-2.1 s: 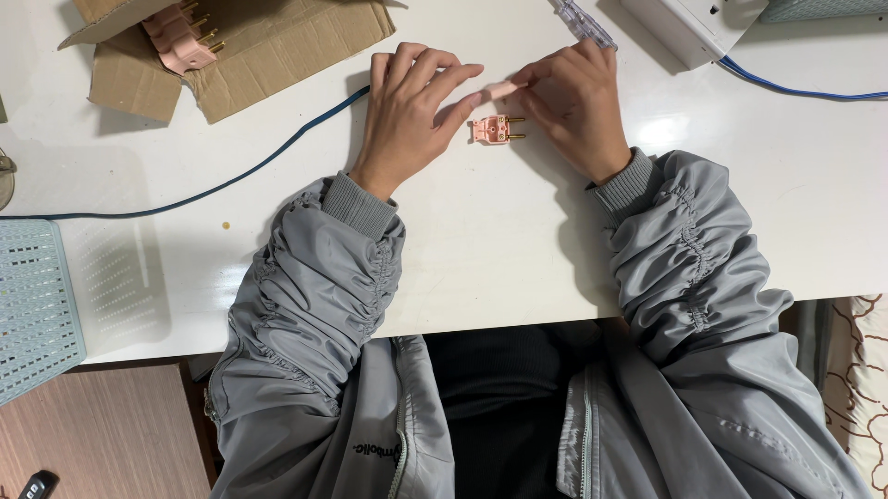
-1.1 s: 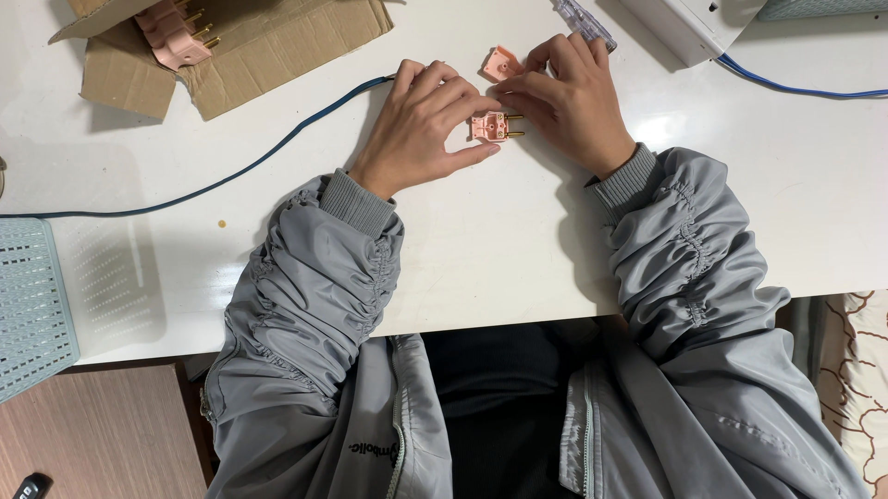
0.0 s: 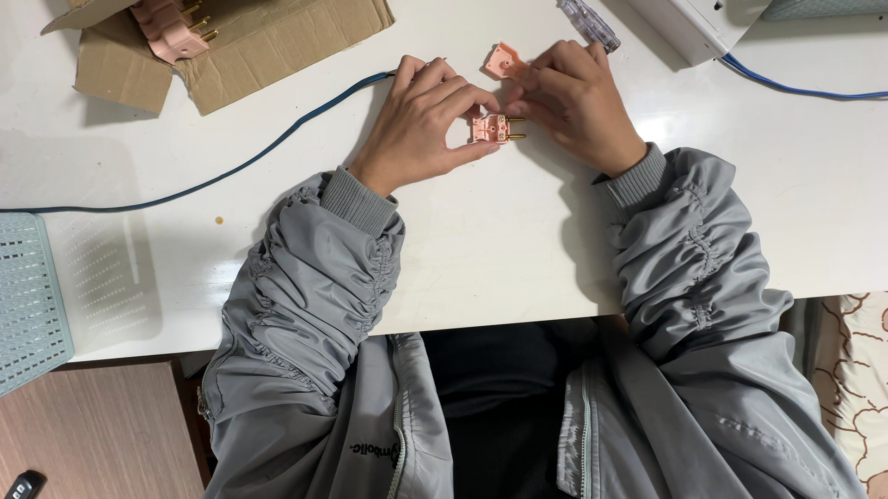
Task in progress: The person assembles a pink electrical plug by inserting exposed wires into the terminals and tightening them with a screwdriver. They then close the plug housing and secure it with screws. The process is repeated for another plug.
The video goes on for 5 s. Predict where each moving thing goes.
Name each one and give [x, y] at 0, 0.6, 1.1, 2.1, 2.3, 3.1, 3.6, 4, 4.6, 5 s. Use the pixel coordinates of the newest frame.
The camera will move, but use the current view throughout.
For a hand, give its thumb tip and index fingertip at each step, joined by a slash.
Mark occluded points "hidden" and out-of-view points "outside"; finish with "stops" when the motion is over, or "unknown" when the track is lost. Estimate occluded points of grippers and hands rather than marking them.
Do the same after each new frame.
clear-handled screwdriver: [586, 21] [586, 21] [586, 21] [594, 66] [560, 91] [549, 100] [522, 114] [517, 114] [513, 115] [522, 112]
left hand: [501, 140]/[489, 113] [502, 144]/[491, 112] [503, 143]/[492, 113] [501, 135]/[480, 124] [498, 134]/[475, 121] [498, 135]/[476, 121] [510, 137]/[477, 122] [506, 136]/[480, 123] [504, 137]/[477, 123] [505, 136]/[472, 127]
right hand: [508, 109]/[511, 77] [505, 131]/[506, 118] [529, 109]/[518, 103] [606, 71]/[600, 38] [574, 95]/[578, 57] [554, 106]/[562, 78] [561, 109]/[542, 83] [545, 112]/[529, 91] [520, 134]/[524, 99] [536, 123]/[533, 92]

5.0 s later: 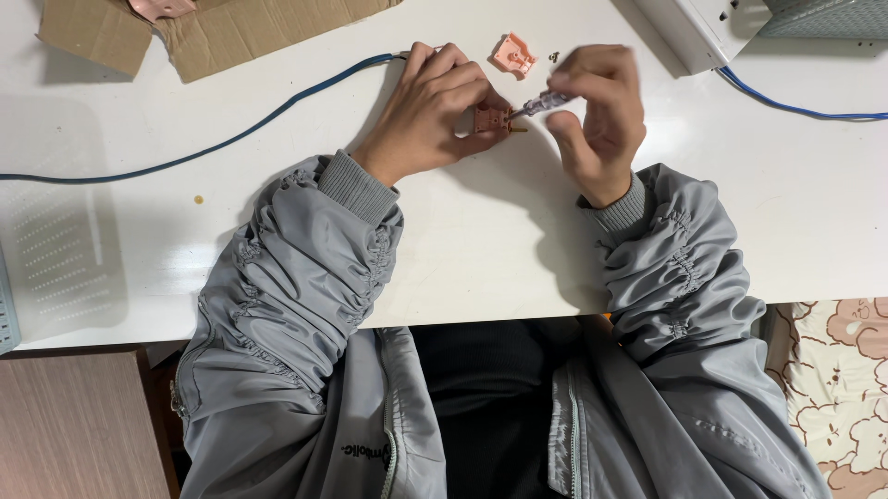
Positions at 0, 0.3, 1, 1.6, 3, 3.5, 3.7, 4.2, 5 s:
clear-handled screwdriver: [545, 103] [539, 105] [549, 101] [546, 101] [538, 111] [540, 109] [547, 110] [550, 110] [562, 111]
left hand: [514, 128]/[480, 117] [518, 129]/[485, 112] [519, 132]/[485, 116] [519, 132]/[482, 112] [512, 141]/[485, 114] [513, 142]/[499, 113] [518, 134]/[482, 115] stops
right hand: [557, 115]/[554, 83] [555, 88]/[568, 83] [585, 94]/[554, 73] [561, 88]/[559, 67] [553, 103]/[562, 85] [583, 113]/[559, 90] [550, 97]/[589, 87] [555, 94]/[563, 90] [562, 90]/[595, 85]

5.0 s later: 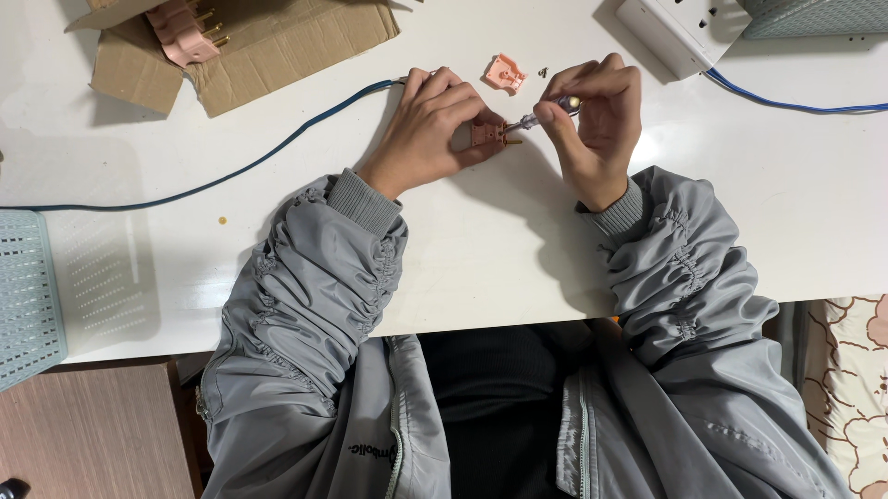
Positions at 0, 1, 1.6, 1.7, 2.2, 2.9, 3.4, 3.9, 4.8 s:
pink plug cover: [504, 75] [504, 75] [504, 75] [504, 75] [505, 71] [493, 85] [493, 125] [492, 132] [491, 134]
clear-handled screwdriver: [537, 118] [555, 120] [576, 31] stops
left hand: [510, 145]/[473, 132] [507, 148]/[486, 129] [501, 149]/[501, 115] [502, 147]/[501, 108] [467, 78]/[463, 60] [502, 117]/[494, 74] [502, 144]/[501, 111] [499, 145]/[502, 123] [498, 150]/[496, 125]
right hand: [544, 101]/[574, 95] [551, 126]/[565, 105] [583, 67]/[589, 45] [581, 66]/[587, 45] [515, 91]/[515, 52] [498, 120]/[505, 80] [550, 74]/[554, 46] [555, 70]/[562, 50] [545, 64]/[554, 67]

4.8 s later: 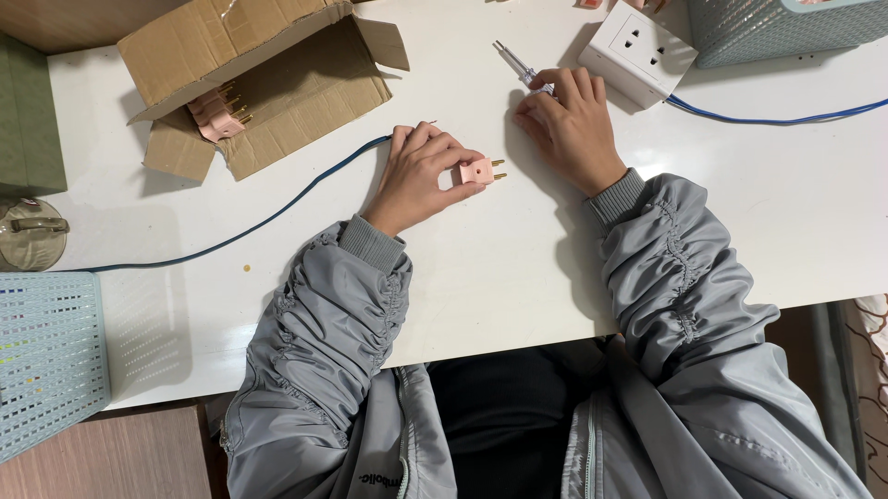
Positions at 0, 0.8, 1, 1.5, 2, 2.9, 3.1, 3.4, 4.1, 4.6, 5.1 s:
pink plug body with brass prongs: [479, 173] [473, 170] [472, 170] [475, 150] [476, 159] [475, 156] [475, 148] [478, 148] [476, 128] [493, 135] [494, 135]
pink plug cover: [477, 171] [471, 168] [470, 168] [473, 148] [475, 156] [473, 154] [474, 146] [476, 146] [474, 125] [492, 133] [493, 134]
left hand: [484, 184]/[480, 162] [479, 178]/[481, 155] [479, 177]/[480, 154] [478, 163]/[475, 129] [483, 169]/[482, 138] [481, 165]/[477, 144] [478, 159]/[476, 140] [477, 160]/[471, 152] [476, 143]/[468, 124] [488, 145]/[494, 129] [489, 146]/[497, 134]
right hand: [519, 107]/[527, 108] [481, 164]/[491, 157] [475, 165]/[489, 157] [505, 132]/[506, 126] [488, 152]/[491, 144] [490, 149]/[502, 141] [508, 137]/[521, 132] [506, 131]/[515, 130] [499, 136]/[505, 138] [497, 143]/[510, 138] [493, 147]/[508, 140]

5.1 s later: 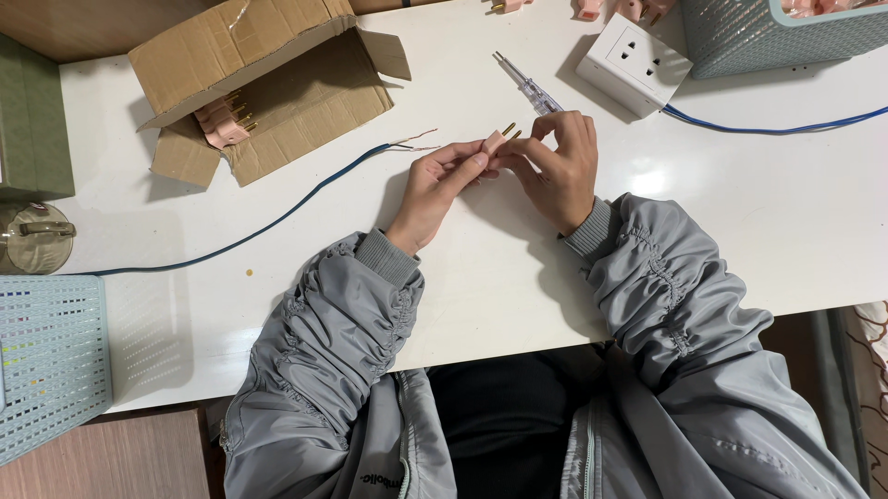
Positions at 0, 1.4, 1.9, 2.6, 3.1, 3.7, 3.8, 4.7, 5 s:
pink plug body with brass prongs: [494, 143] [492, 140] [498, 147] [435, 112] [439, 113] stops
pink plug cover: [493, 141] [491, 137] [496, 146] [435, 114] [439, 114] stops
clear-handled screwdriver: [531, 89] [531, 89] [531, 89] [513, 117] [494, 136] [495, 140] [496, 142] stops
left hand: [489, 153]/[497, 141] [487, 149]/[492, 142] [487, 157]/[494, 150] [425, 123]/[432, 110] [428, 123]/[433, 111] stops
right hand: [493, 154]/[507, 148] [491, 148]/[506, 143] [499, 149]/[528, 121] [533, 129]/[532, 111] [521, 146]/[507, 134] [514, 148]/[505, 136] [513, 150]/[506, 139] [507, 154]/[500, 142] [506, 157]/[498, 146]

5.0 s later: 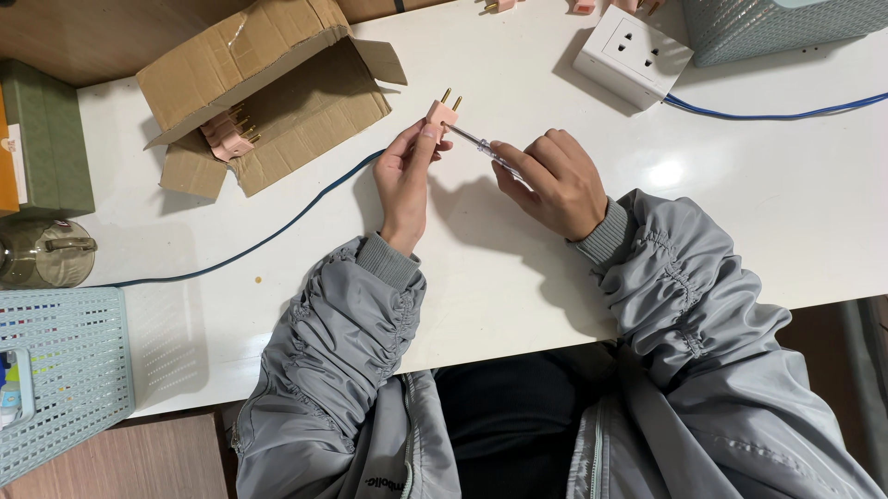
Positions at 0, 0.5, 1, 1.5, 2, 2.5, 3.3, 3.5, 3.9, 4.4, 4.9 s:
pink plug body with brass prongs: [441, 118] [434, 115] [446, 134] [470, 165] [475, 171] [473, 168] stops
pink plug cover: [440, 119] [433, 117] [445, 134] [469, 165] [473, 171] [472, 168] stops
clear-handled screwdriver: [488, 148] [489, 136] [491, 144] [513, 150] [516, 158] stops
left hand: [430, 131]/[434, 120] [431, 133]/[424, 118] [449, 156]/[437, 146] [463, 183]/[461, 179] [463, 188]/[465, 188] [462, 186]/[462, 183] [458, 184]/[459, 177] [460, 185]/[461, 181] [461, 187]/[463, 185] [460, 187]/[462, 184] [458, 183]/[460, 178]
right hand: [503, 157]/[493, 147] [511, 148]/[506, 133] [511, 145]/[505, 137] [515, 153]/[501, 159] [518, 153]/[504, 161] [515, 153]/[500, 151] [504, 168]/[512, 149] [509, 159]/[505, 153] [508, 165]/[509, 152] [509, 161]/[494, 158] [504, 166]/[500, 160]

